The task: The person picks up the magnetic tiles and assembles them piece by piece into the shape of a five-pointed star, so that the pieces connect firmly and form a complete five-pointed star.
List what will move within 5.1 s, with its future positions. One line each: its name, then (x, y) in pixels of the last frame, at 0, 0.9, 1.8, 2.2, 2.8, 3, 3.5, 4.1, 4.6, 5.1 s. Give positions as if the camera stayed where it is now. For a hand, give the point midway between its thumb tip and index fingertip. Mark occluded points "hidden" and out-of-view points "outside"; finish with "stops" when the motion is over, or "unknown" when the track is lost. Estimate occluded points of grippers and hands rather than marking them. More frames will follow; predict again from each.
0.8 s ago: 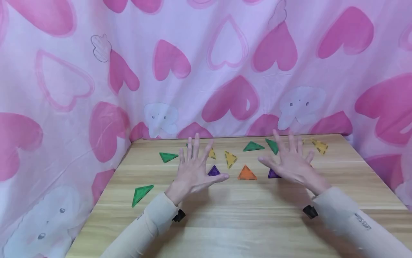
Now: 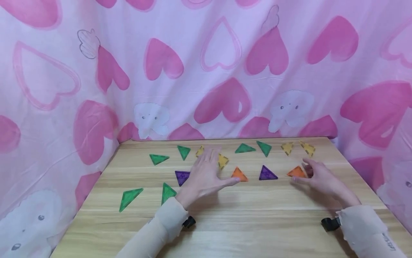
orange triangle tile: (297, 173) (295, 173) (294, 175) (293, 175) (293, 175) (291, 175) (288, 176) (287, 174) (284, 172) (284, 173)
purple triangle tile: (267, 173) (267, 173) (267, 175) (266, 175) (271, 176) (271, 174) (276, 174) (276, 173) (274, 169) (272, 171)
left hand: (231, 162) (264, 171) (265, 174) (264, 177) (271, 178) (273, 177) (275, 175) (269, 171) (246, 167) (238, 182)
right hand: (299, 169) (296, 173) (293, 175) (292, 175) (287, 175) (284, 175) (281, 176) (281, 175) stops

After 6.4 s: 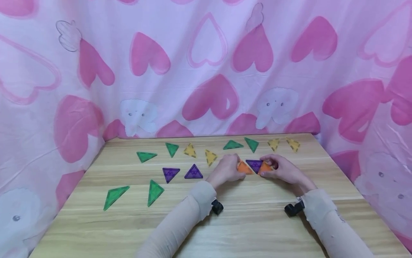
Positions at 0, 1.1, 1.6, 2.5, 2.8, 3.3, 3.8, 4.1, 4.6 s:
purple triangle tile: (194, 173) (194, 173) (195, 173) (198, 175) (198, 177) (203, 185) (213, 186) (223, 186) (246, 187)
left hand: (244, 170) (245, 170) (222, 166) (195, 174) (195, 177) (197, 188) (208, 187) (218, 189) (242, 190)
right hand: (262, 167) (274, 164) (271, 166) (272, 166) (272, 166) (272, 166) (272, 166) (271, 166) (267, 165)

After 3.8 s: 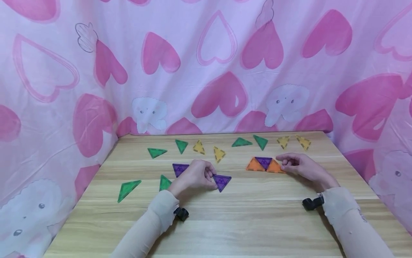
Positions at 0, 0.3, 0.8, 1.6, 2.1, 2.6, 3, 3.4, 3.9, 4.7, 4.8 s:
purple triangle tile: (221, 182) (231, 183) (255, 185) (276, 178) stops
left hand: (216, 184) (226, 185) (250, 187) (274, 184) (275, 182) (263, 172) (237, 163) (208, 157) (183, 159) (178, 171) (179, 172)

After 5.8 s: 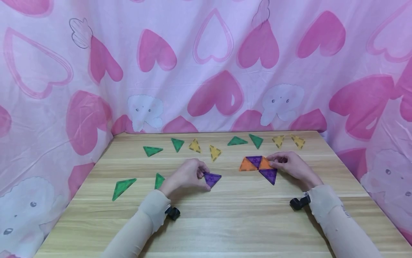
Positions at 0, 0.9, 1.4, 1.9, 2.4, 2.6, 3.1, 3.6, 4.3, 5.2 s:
orange triangle tile: (265, 164) (261, 164) (259, 165) (258, 166) (257, 171) stops
purple triangle tile: (255, 161) (255, 161) (255, 161) (249, 162) (248, 166) stops
orange triangle tile: (247, 166) (247, 166) (247, 166) (240, 166) (238, 169) stops
purple triangle tile: (270, 176) (270, 176) (270, 176) (263, 177) (261, 183) stops
purple triangle tile: (212, 179) (236, 178) (242, 176) (242, 177) (240, 181) stops
left hand: (210, 183) (236, 181) (239, 179) (240, 172) (239, 170) (239, 171) (238, 172) (239, 169) (271, 152) (279, 146)
right hand: (270, 162) (266, 163) (265, 163) (263, 164) (263, 169) (263, 170) (289, 151) (306, 148) stops

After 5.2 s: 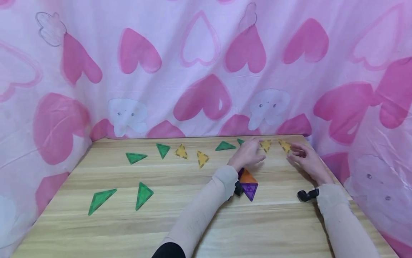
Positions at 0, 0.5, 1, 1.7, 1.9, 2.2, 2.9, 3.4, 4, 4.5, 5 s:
yellow triangle tile: (285, 146) (284, 146) (283, 148) (279, 151) (279, 151) (279, 152) (282, 154) stops
yellow triangle tile: (266, 145) (266, 146) (266, 146) (270, 150) (270, 150) (271, 151) (274, 152) stops
left hand: (267, 150) (267, 148) (269, 156) (267, 157) (268, 156) (269, 156) (267, 153) (242, 149) (216, 152) (218, 150) (223, 151)
right hand: (292, 150) (291, 150) (288, 154) (284, 153) (283, 154) (282, 156) (285, 155) (285, 155) (287, 150) (264, 146) (249, 146)

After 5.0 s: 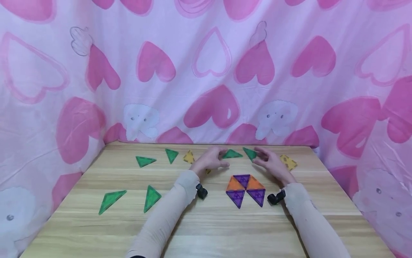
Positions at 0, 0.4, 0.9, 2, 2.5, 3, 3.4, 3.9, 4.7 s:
green triangle tile: (232, 154) (233, 155) (231, 159) (233, 159) (235, 159) (237, 159) (239, 159) stops
left hand: (230, 158) (232, 161) (229, 164) (233, 163) (236, 162) (236, 162) (238, 163) (234, 155) (196, 154)
right hand: (255, 154) (256, 156) (255, 160) (251, 161) (250, 162) (249, 163) (248, 163) (251, 162) (251, 159)

